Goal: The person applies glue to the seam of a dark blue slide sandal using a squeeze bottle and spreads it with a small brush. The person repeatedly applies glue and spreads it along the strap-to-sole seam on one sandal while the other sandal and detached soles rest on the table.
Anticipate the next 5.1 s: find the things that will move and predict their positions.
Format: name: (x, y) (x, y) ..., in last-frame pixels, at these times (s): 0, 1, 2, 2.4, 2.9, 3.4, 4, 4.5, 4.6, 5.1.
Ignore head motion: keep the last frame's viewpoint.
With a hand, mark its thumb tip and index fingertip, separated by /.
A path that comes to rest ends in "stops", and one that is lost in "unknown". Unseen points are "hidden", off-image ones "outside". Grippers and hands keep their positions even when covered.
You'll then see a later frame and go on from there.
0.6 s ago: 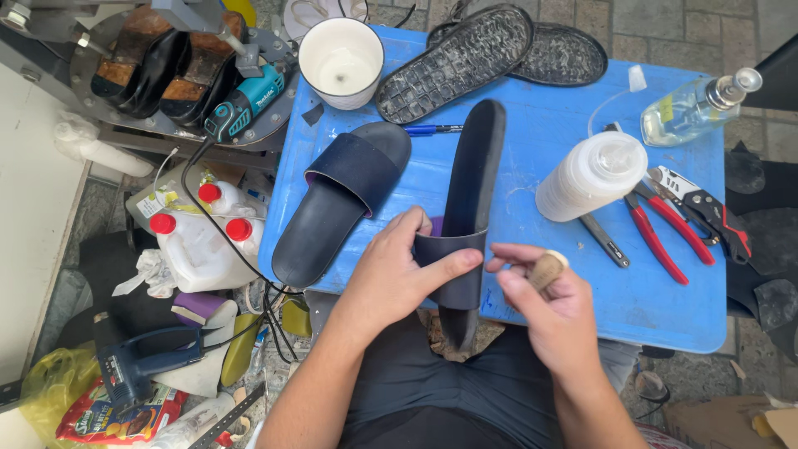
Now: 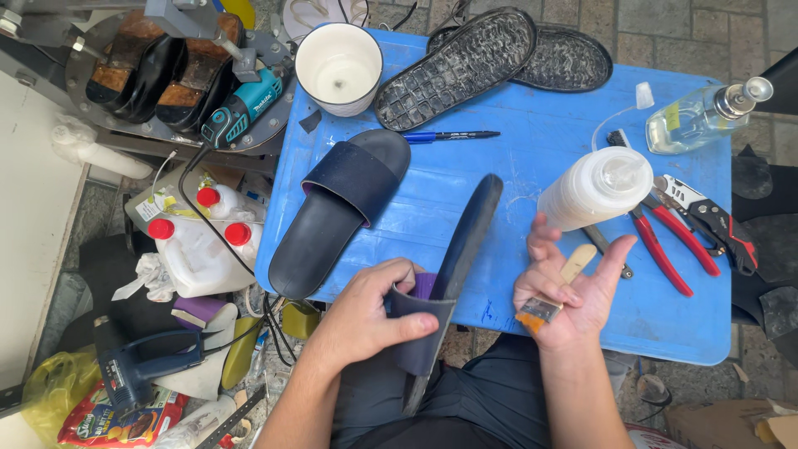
dark blue slide sandal: (445, 289) (454, 308) (461, 320) (460, 323) (457, 323) (457, 324) (456, 320) stops
white glue squeeze bottle: (595, 188) (667, 231) (697, 249) (709, 258) (710, 257) (703, 251) (697, 259) (684, 264) (683, 266) (677, 273)
small wooden-handled brush: (557, 288) (642, 281) (661, 295) (670, 301) (667, 298) (663, 293) (661, 302) (652, 308) (650, 308) (644, 315)
left hand: (433, 326)/(393, 299) (441, 354)/(393, 315) (444, 371)/(396, 327) (445, 369)/(391, 327) (444, 371)/(392, 330) (442, 370)/(391, 333) stops
right hand: (641, 237)/(543, 220) (723, 260)/(662, 218) (712, 283)/(667, 233) (714, 281)/(675, 234) (710, 277)/(682, 231) (704, 266)/(681, 223) (696, 281)/(676, 230) (685, 283)/(661, 233) (680, 287)/(660, 235) (677, 296)/(651, 238)

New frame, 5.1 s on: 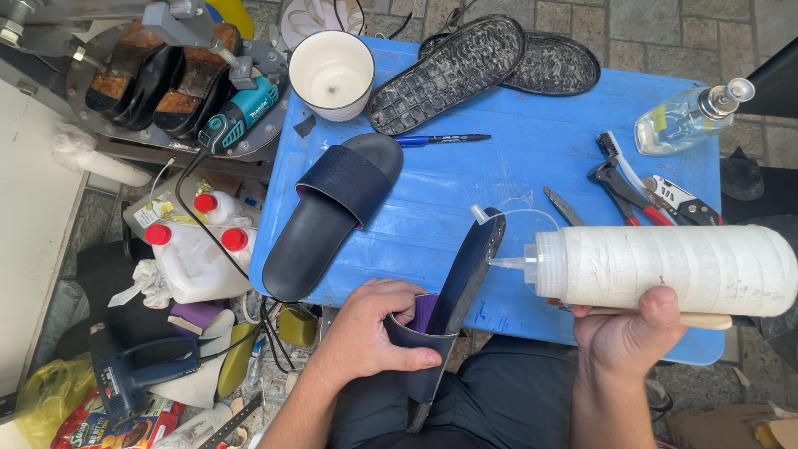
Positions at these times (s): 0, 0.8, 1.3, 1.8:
white glue squeeze bottle: (662, 268) (646, 284) (634, 292) (613, 303)
small wooden-handled brush: (633, 312) (675, 333) (671, 341) (655, 351)
right hand: (664, 291)/(640, 237) (641, 306)/(629, 262) (629, 316)/(616, 259) (613, 328)/(610, 266)

